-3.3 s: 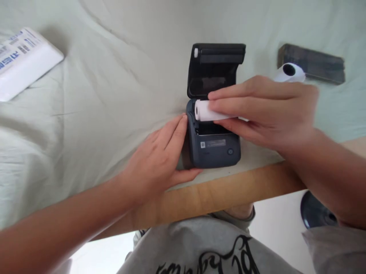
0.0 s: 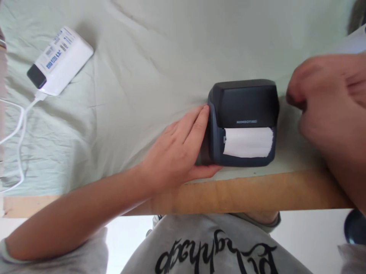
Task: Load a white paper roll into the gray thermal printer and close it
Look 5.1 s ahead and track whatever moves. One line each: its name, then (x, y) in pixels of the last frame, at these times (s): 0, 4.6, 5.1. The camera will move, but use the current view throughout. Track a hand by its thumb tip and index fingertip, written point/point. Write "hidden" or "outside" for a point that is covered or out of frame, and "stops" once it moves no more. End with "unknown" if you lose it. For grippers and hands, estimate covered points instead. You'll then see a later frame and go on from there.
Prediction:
left hand: (219, 163)/(218, 106) (179, 70)/(144, 78) (181, 76)/(152, 85)

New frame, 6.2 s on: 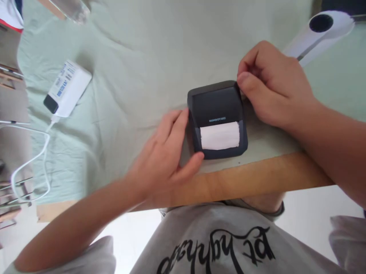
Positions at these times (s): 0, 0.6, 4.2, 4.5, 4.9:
white paper roll with wide core: (317, 34) (317, 34) (320, 37) outside (227, 101)
left hand: (197, 149)/(191, 109) (203, 160)/(190, 106) (192, 157)/(191, 116) (193, 156)/(191, 116) (197, 157)/(193, 117)
right hand: (228, 71)/(232, 80) (223, 90)/(209, 85) (270, 73)/(295, 25) (293, 37)/outside (218, 103)/(218, 102)

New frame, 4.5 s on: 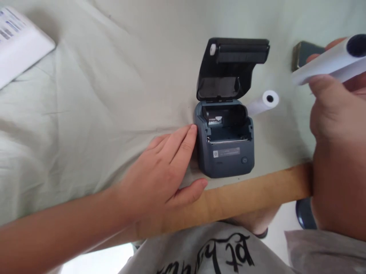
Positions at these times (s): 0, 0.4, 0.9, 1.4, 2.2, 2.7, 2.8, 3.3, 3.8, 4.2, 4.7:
white paper roll with wide core: (332, 62) (244, 121) (235, 120) (229, 117) (229, 144) (236, 156) stops
left hand: (197, 173)/(199, 128) (203, 175)/(199, 129) (203, 173)/(199, 128) (199, 170)/(197, 129) (195, 174)/(224, 155) (199, 174)/(227, 158) (200, 174)/(227, 151) (195, 167)/(217, 139) (195, 168)/(205, 128) (197, 173)/(201, 129) (197, 169)/(201, 127)
right hand: (291, 78)/(325, 41) (238, 121)/(242, 121) (230, 125)/(241, 125) (234, 121)/(245, 123) (259, 128)/(252, 121) (264, 140)/(263, 101) (258, 142)/(242, 119) (257, 143)/(235, 138) (265, 137)/(274, 123) (247, 150)/(252, 149) (243, 149)/(246, 144)

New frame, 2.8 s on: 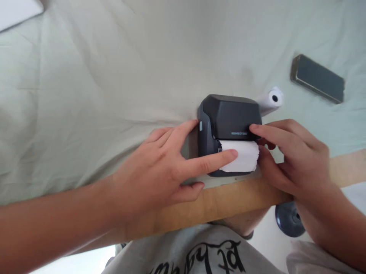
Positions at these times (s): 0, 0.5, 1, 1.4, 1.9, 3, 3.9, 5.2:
gray thermal printer: (230, 135) (231, 134) (231, 135) (230, 133) (226, 133) (222, 126) (224, 138) (228, 129)
left hand: (199, 172)/(231, 150) (196, 165)/(222, 137) (195, 165)/(211, 124) (196, 171)/(206, 125) (195, 167)/(204, 124) (187, 147)/(115, 157) (222, 124)/(220, 109) (198, 99)/(209, 98)
right hand: (260, 144)/(253, 117) (258, 145)/(239, 138) (265, 140)/(276, 127) (246, 152)/(251, 151) (241, 150)/(245, 146) (239, 151)/(250, 150) (248, 150)/(250, 159) (259, 110)/(261, 108)

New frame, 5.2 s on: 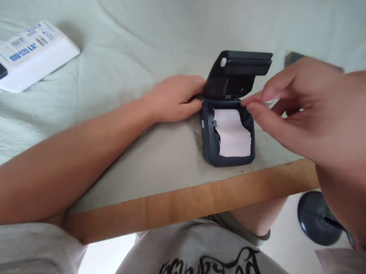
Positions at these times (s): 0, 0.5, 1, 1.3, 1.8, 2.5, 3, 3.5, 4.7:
gray thermal printer: (229, 126) (230, 129) (226, 132) (224, 132) (226, 130) (228, 131) (228, 135) (229, 129) (230, 129)
white paper roll with narrow core: (262, 98) (262, 98) (262, 98) (262, 98) (258, 95) (275, 89) (231, 115) (237, 146) (241, 143)
white paper roll with wide core: (232, 132) (276, 109) (315, 89) (291, 91) (294, 88) stops
left hand: (199, 102)/(209, 100) (194, 102)/(207, 99) (196, 101)/(200, 101) (196, 100)/(201, 100) (196, 99)/(201, 100) (200, 101)/(202, 102) (197, 103)/(201, 99) unknown

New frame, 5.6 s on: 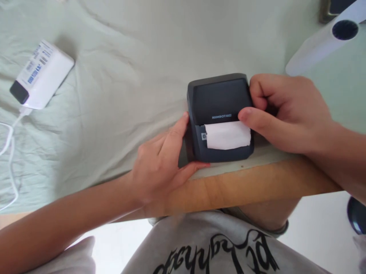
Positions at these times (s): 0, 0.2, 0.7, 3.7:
white paper roll with wide core: (323, 46) (323, 46) (323, 46) (312, 38)
left hand: (208, 166)/(199, 101) (209, 164)/(204, 105) (201, 170)/(210, 150) (186, 157)/(165, 177)
right hand: (224, 114)/(267, 111) (229, 129)/(271, 110) (228, 118)/(277, 101) (267, 71)/(322, 19)

